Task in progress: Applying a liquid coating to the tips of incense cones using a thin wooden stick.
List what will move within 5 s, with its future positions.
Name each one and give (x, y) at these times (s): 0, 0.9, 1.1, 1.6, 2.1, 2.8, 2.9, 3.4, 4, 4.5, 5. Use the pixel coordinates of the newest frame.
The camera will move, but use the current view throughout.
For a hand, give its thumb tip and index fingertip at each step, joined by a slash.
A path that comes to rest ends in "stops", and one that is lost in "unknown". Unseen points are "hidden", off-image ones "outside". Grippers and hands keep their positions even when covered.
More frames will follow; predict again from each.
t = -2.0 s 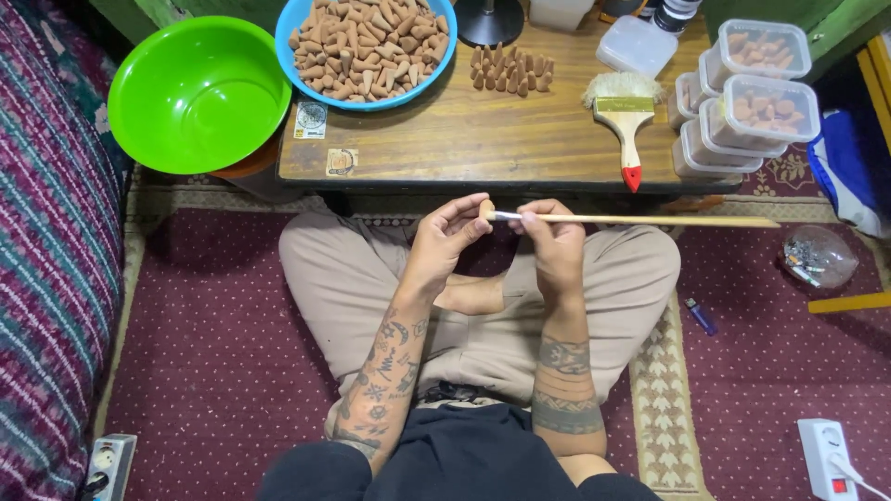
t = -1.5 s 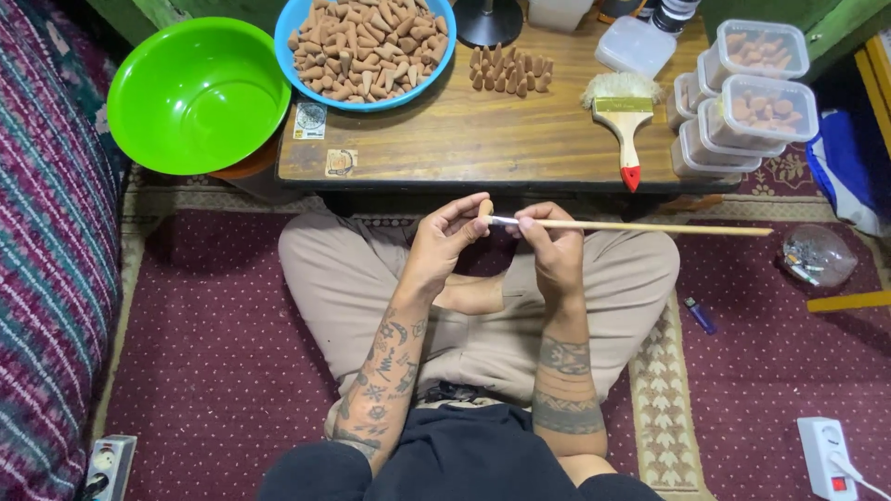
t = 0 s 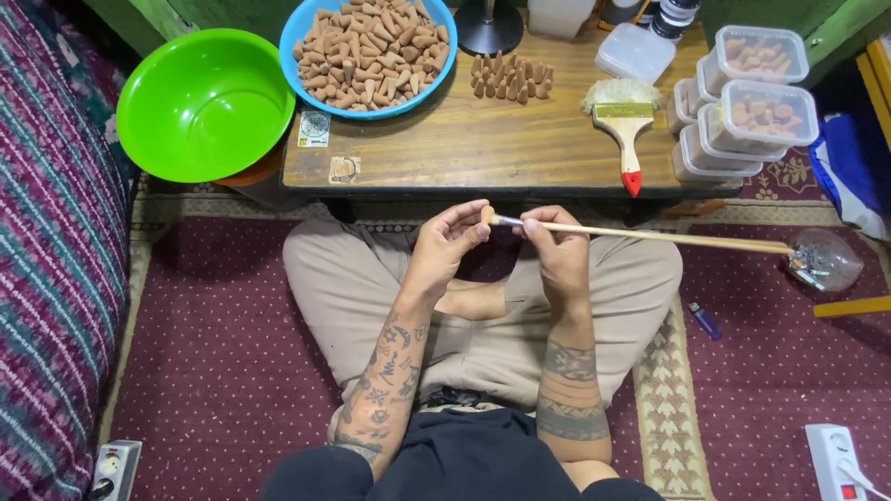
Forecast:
thin long-handled wooden paintbrush: (640, 235) (618, 224) (627, 231) (647, 235) (634, 183) (614, 160) (615, 160) (520, 200) (529, 198) (555, 150) (526, 138)
brown incense cone: (487, 214) (485, 213) (485, 216) (484, 212) (479, 166) (472, 136) (471, 132) (491, 136) (514, 131) (563, 95) (548, 89)
left hand: (490, 224)/(484, 198) (488, 222)/(485, 201) (488, 222)/(484, 200) (489, 219)/(484, 195) (486, 176)/(483, 153) (482, 147)/(472, 120) (481, 148)/(472, 121) (503, 139)/(484, 116) (482, 126)/(464, 108) (461, 117)/(451, 111) (461, 119)/(461, 117)
right hand: (528, 217)/(525, 212) (528, 218)/(524, 215) (524, 219)/(520, 215) (527, 208)/(524, 205) (534, 159)/(534, 163) (513, 133)/(512, 138) (514, 133)/(512, 136) (493, 147)/(497, 132) (507, 135)/(517, 126) (552, 106)/(556, 100) (534, 99)/(546, 86)

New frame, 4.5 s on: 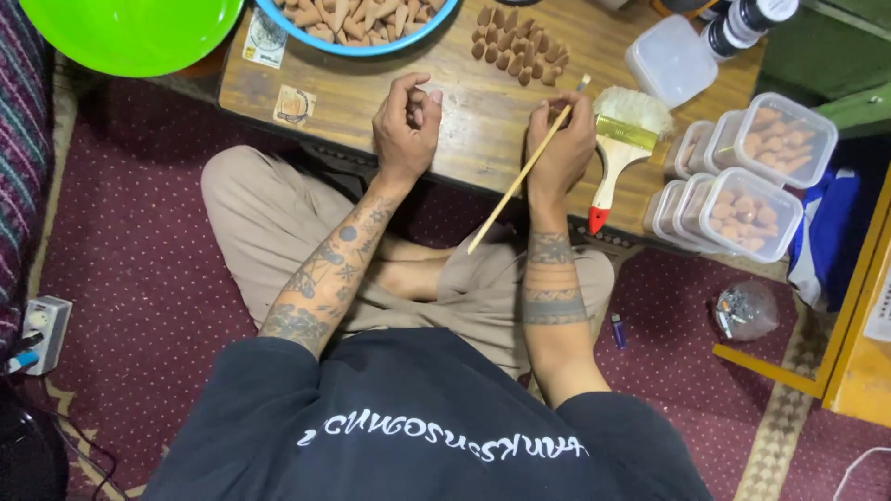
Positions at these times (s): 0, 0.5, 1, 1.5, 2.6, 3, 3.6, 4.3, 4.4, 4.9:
thin long-handled wooden paintbrush: (529, 164) (506, 133) (497, 199) (530, 202) (466, 192) (540, 198) (612, 163) (602, 161) (596, 182) (601, 167)
brown incense cone: (560, 104) (549, 86) hidden hidden hidden hidden hidden hidden hidden hidden
brown incense cone: hidden hidden hidden hidden (464, 111) (458, 86) (469, 120) stops
left hand: (434, 99)/(425, 85) (435, 100)/(437, 94) (418, 120)/(418, 102) outside (474, 115)/(476, 98) (468, 110)/(464, 69) (471, 137)/(478, 99) stops
right hand: (544, 112)/(550, 108) (531, 90)/(548, 82) (478, 103)/(462, 108) (496, 113)/(481, 117) (463, 109)/(468, 93) (528, 111)/(525, 84) (505, 129)/(497, 126) (500, 128)/(495, 127) (502, 127)/(494, 122) (489, 136)/(485, 128)

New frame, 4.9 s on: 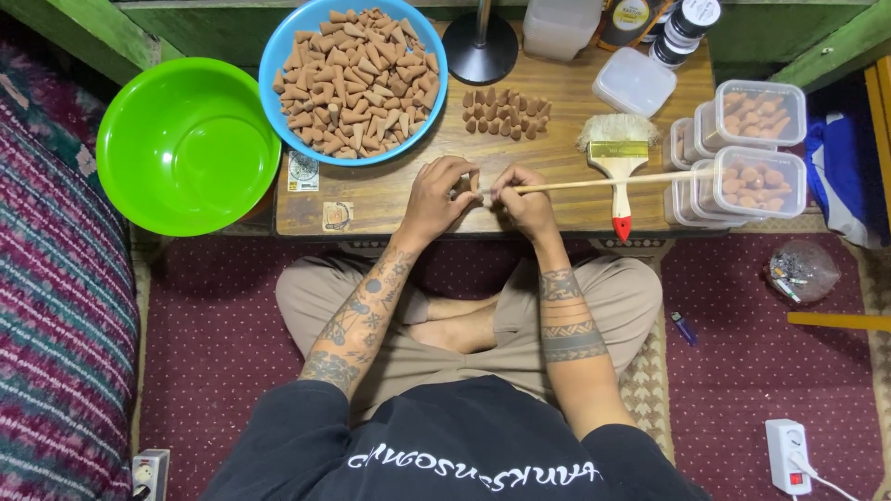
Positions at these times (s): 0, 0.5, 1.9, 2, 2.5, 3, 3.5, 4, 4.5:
thin long-handled wooden paintbrush: (601, 182) (601, 181) (570, 225) (574, 226) (599, 209) (602, 203) (601, 209) (594, 212) (609, 199)
right hand: (497, 188)/(492, 183) (498, 189)/(490, 189) (519, 162)/(509, 144) (529, 161)/(520, 140) (514, 176)/(508, 169) (517, 177)/(509, 172) (505, 179)/(499, 175) (510, 181)/(503, 178) (511, 186)/(504, 184)

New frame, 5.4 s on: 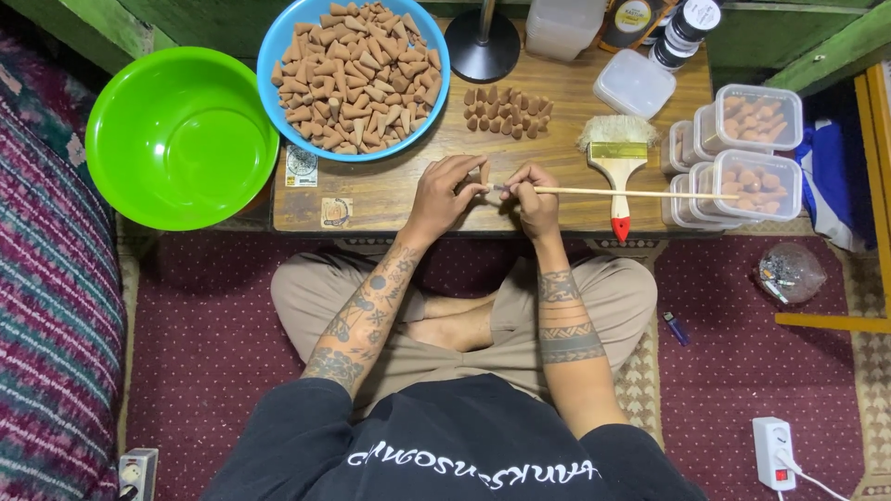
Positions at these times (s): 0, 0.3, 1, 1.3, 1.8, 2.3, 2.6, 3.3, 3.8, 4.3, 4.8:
thin long-handled wooden paintbrush: (613, 192) (604, 203) (610, 192) (598, 211) (595, 212) (561, 233) (566, 233) (586, 219) (606, 202) (589, 222) (598, 211)
left hand: (486, 186)/(487, 155) (485, 185)/(487, 155) (484, 185)/(486, 155) (485, 186)/(486, 156) (486, 187)/(486, 155) (489, 188)/(494, 154) (488, 187)/(489, 160) (471, 170)/(482, 160) (475, 175)/(482, 165) stops
right hand: (513, 182)/(505, 180) (512, 180)/(507, 178) (512, 181)/(505, 179) (512, 176)/(507, 176) (513, 176)/(508, 173) (491, 176)/(501, 156) (486, 180)/(502, 158) (508, 167)/(497, 168) (505, 176)/(493, 174) stops

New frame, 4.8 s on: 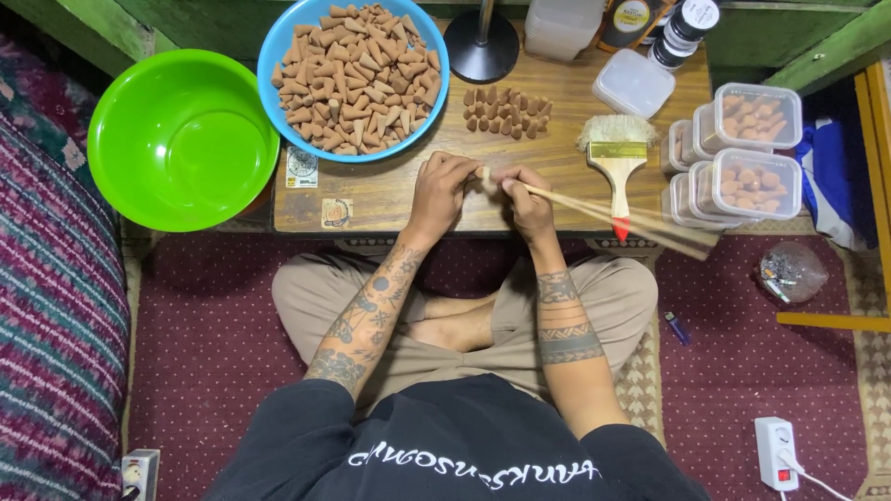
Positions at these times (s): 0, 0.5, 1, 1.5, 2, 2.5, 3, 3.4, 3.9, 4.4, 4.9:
thin long-handled wooden paintbrush: (597, 210) (609, 189) (607, 200) (604, 203) (593, 214) (597, 212) (596, 210) (609, 187) (599, 206) (606, 198) (605, 200)

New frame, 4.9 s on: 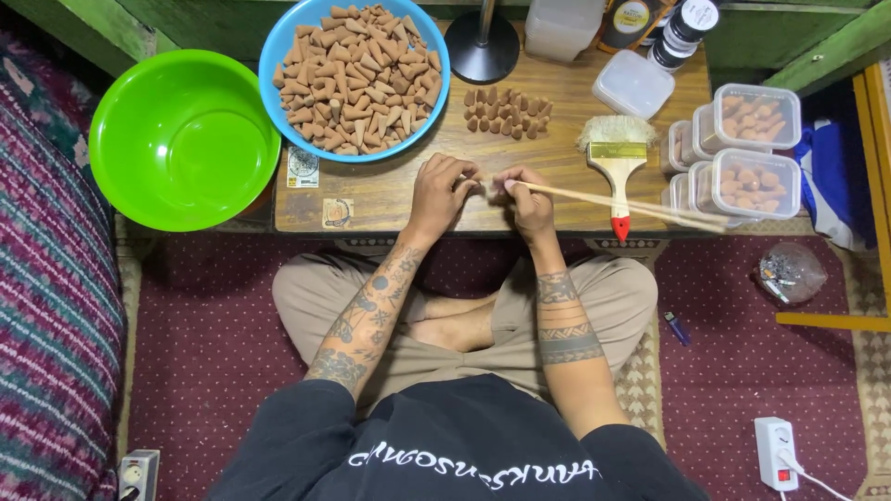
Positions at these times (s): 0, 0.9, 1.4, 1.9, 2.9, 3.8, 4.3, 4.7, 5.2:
thin long-handled wooden paintbrush: (604, 200) (607, 185) (609, 190) (610, 176) (611, 182) (602, 209) (609, 180) (591, 219) (580, 225)

